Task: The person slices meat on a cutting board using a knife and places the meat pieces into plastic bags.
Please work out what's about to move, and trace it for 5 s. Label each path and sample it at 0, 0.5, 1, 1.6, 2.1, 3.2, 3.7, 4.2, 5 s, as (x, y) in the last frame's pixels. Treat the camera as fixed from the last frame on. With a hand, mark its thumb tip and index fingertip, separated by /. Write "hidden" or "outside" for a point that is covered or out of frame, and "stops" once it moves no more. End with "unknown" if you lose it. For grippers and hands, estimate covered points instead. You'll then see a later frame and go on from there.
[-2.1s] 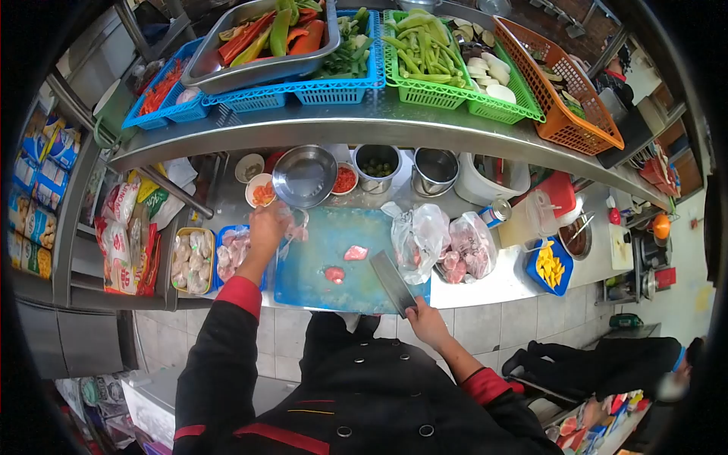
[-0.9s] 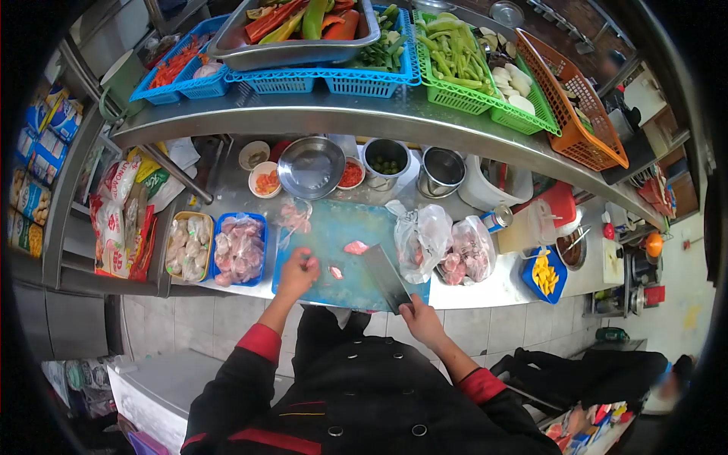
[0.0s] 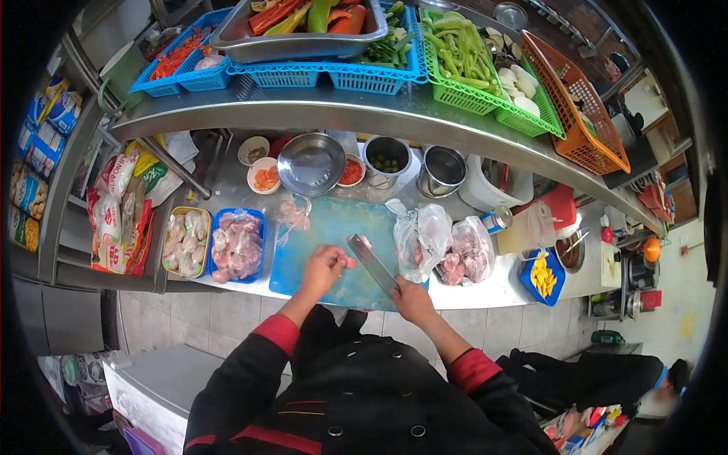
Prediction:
cleaver with wooden handle: (374, 266) (372, 269) (371, 276) (350, 260) (331, 242) (371, 261) (373, 257) (363, 263) (360, 263)
left hand: (345, 258)/(343, 251) (347, 266)/(345, 262) (344, 270)/(343, 266) (343, 270)/(341, 267) (342, 270)/(341, 266) (343, 256)/(335, 254) (349, 267)/(350, 261) stops
right hand: (393, 289)/(398, 283) (393, 290)/(397, 282) (391, 297)/(393, 280) (374, 282)/(372, 276) (355, 265)/(354, 261) (389, 285)/(393, 275) (393, 283)/(396, 274) (390, 287)/(388, 280) (388, 285)/(385, 274)

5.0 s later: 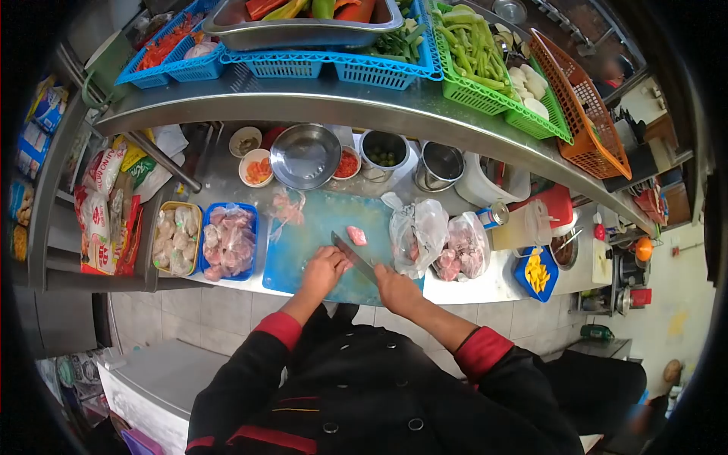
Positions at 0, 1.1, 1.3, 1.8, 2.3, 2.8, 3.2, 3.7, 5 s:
cleaver with wooden handle: (356, 259) (325, 232) (336, 239) (328, 241) (345, 265) (331, 249) (317, 239) (337, 264) (308, 242)
reddish piece of raw meat: (345, 264) (341, 267) (340, 268) (340, 267) (338, 271) (337, 272) (336, 269) (334, 265) (320, 269)
left hand: (346, 260)/(344, 256) (342, 263)/(341, 257) (339, 266)/(337, 260) (339, 267)/(337, 262) (338, 272)/(336, 265) (337, 273)/(334, 267) (336, 274)/(334, 269) (334, 275)/(333, 271) (320, 273)/(317, 267)
right hand: (385, 281)/(382, 271) (349, 261)/(348, 251) (360, 262)/(360, 253) (353, 268)/(351, 257) (373, 288)/(366, 264) (358, 271)/(355, 261) (342, 266)/(339, 252) (367, 287)/(360, 262) (332, 270)/(328, 255)

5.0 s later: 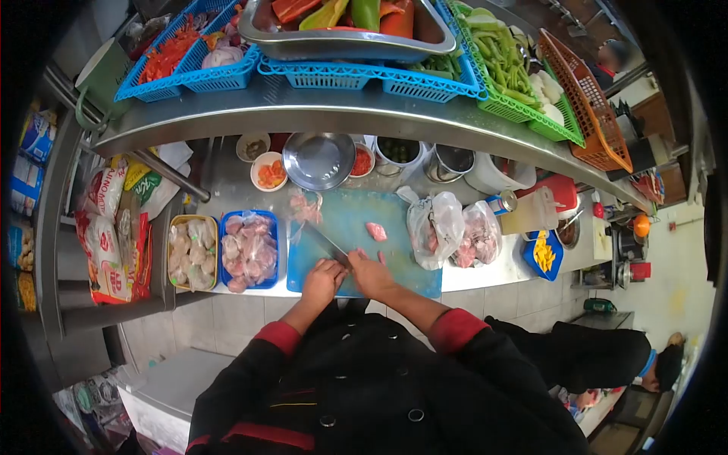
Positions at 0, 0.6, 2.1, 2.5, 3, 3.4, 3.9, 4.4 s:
cleaver with wooden handle: (330, 242) (360, 284) hidden (359, 286) (364, 294) (390, 256) (378, 266) (370, 272)
reddish piece of raw meat: (345, 268) (369, 269) hidden (387, 267) (387, 267) (391, 253) stops
pink fatty piece of raw meat: (377, 231) (377, 231) (377, 231) (377, 231) (379, 235) (356, 237) (347, 257) (346, 259)
left hand: (346, 272)/(343, 266) (360, 279)/(357, 270) (420, 280)/(435, 253) (389, 257)/(385, 240) (379, 234)/(386, 228) (362, 241)/(361, 231) (341, 262)/(335, 258) (348, 263)/(349, 255)
right hand: (356, 267)/(352, 254) (375, 299)/(376, 288) (381, 292)/(381, 275) (379, 306)/(378, 298) (376, 307)/(378, 297) (404, 282)/(410, 276) (393, 293)/(401, 285) (385, 298)/(391, 292)

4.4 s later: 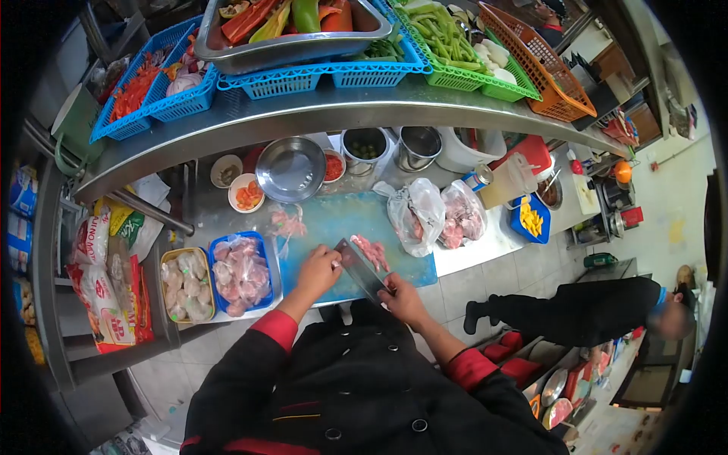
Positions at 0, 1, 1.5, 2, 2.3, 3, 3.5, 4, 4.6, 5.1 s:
cleaver with wooden handle: (362, 271) (368, 261) (367, 261) (359, 260) (355, 262) (351, 258) (343, 251) (329, 232) (379, 240) (391, 248)
left hand: (339, 267)/(338, 258) (344, 256)/(343, 248) (331, 257)/(331, 251) (336, 259)/(339, 253) (335, 260)/(335, 257) (335, 263)/(335, 259) (335, 260)/(334, 256) (332, 262)/(333, 258) (337, 253)/(323, 240) (342, 255)/(337, 250)
right hand: (382, 292)/(386, 285) (383, 285)/(387, 270) (383, 288)/(388, 274) (381, 281)/(383, 271) (380, 282)/(379, 271) (370, 277)/(374, 267) (364, 269)/(365, 262) (350, 249)/(352, 237) (386, 267)/(391, 251) (397, 277)/(402, 259)

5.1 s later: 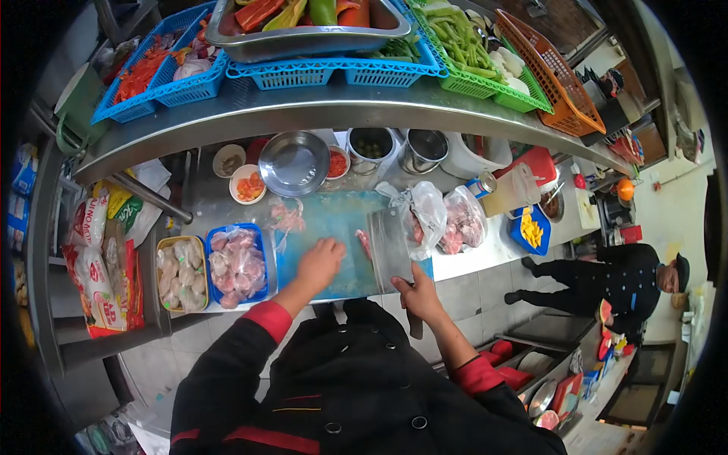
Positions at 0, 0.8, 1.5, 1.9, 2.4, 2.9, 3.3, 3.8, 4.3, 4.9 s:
cleaver with wooden handle: (390, 250) (358, 267) (345, 261) (327, 233) (332, 245) (334, 241) (341, 269) (334, 266) (327, 252) (338, 253)
pink fatty piece of raw meat: (338, 256) (340, 267) (339, 269) (338, 267) (336, 267) (336, 268) (332, 271) (327, 273) (310, 270) (347, 252)
left hand: (340, 253)/(336, 248) (343, 270)/(343, 264) (336, 268)/(337, 262) (334, 266)/(335, 262) (335, 265)/(335, 263) (328, 269)/(329, 263) (332, 271)/(331, 267) (329, 275)/(329, 270) (306, 270)/(307, 260) (335, 266)/(336, 260)
right hand: (394, 279)/(400, 261) (384, 289)/(382, 281) (369, 286)/(370, 278) (348, 259)/(348, 248) (355, 276)/(354, 266) (357, 261)/(358, 250) (367, 293)/(364, 282) (359, 286)/(355, 274) (351, 278)/(353, 265) (365, 260)/(358, 247)

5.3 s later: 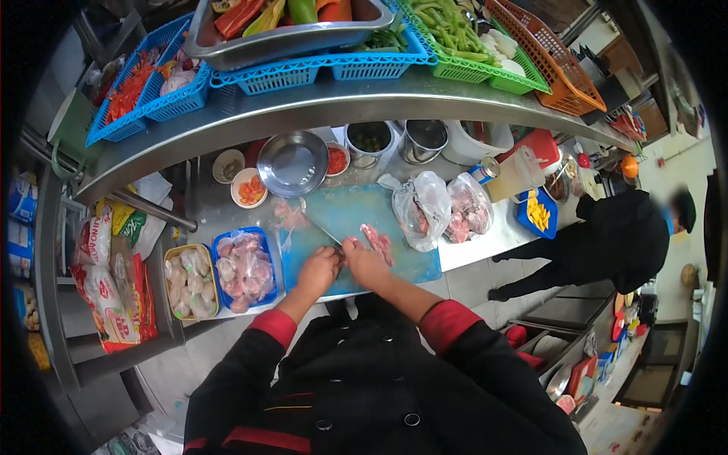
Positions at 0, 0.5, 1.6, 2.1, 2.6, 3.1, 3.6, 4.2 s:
cleaver with wooden handle: (325, 232) (326, 235) (343, 238) (348, 282) (378, 280) (403, 235) (390, 212) (404, 224)
left hand: (340, 261)/(342, 258) (341, 260)/(341, 257) (335, 268)/(334, 264) (346, 257)/(337, 255) (348, 229)/(341, 224) (347, 266)/(347, 261) (349, 268)/(347, 262) (350, 285)/(346, 278)
right hand: (353, 254)/(347, 240) (355, 264)/(351, 250) (364, 261)/(364, 244) (361, 285)/(359, 275) (407, 306)/(404, 294) (411, 260)/(415, 251) (402, 245)/(405, 232) (460, 221)/(459, 210)

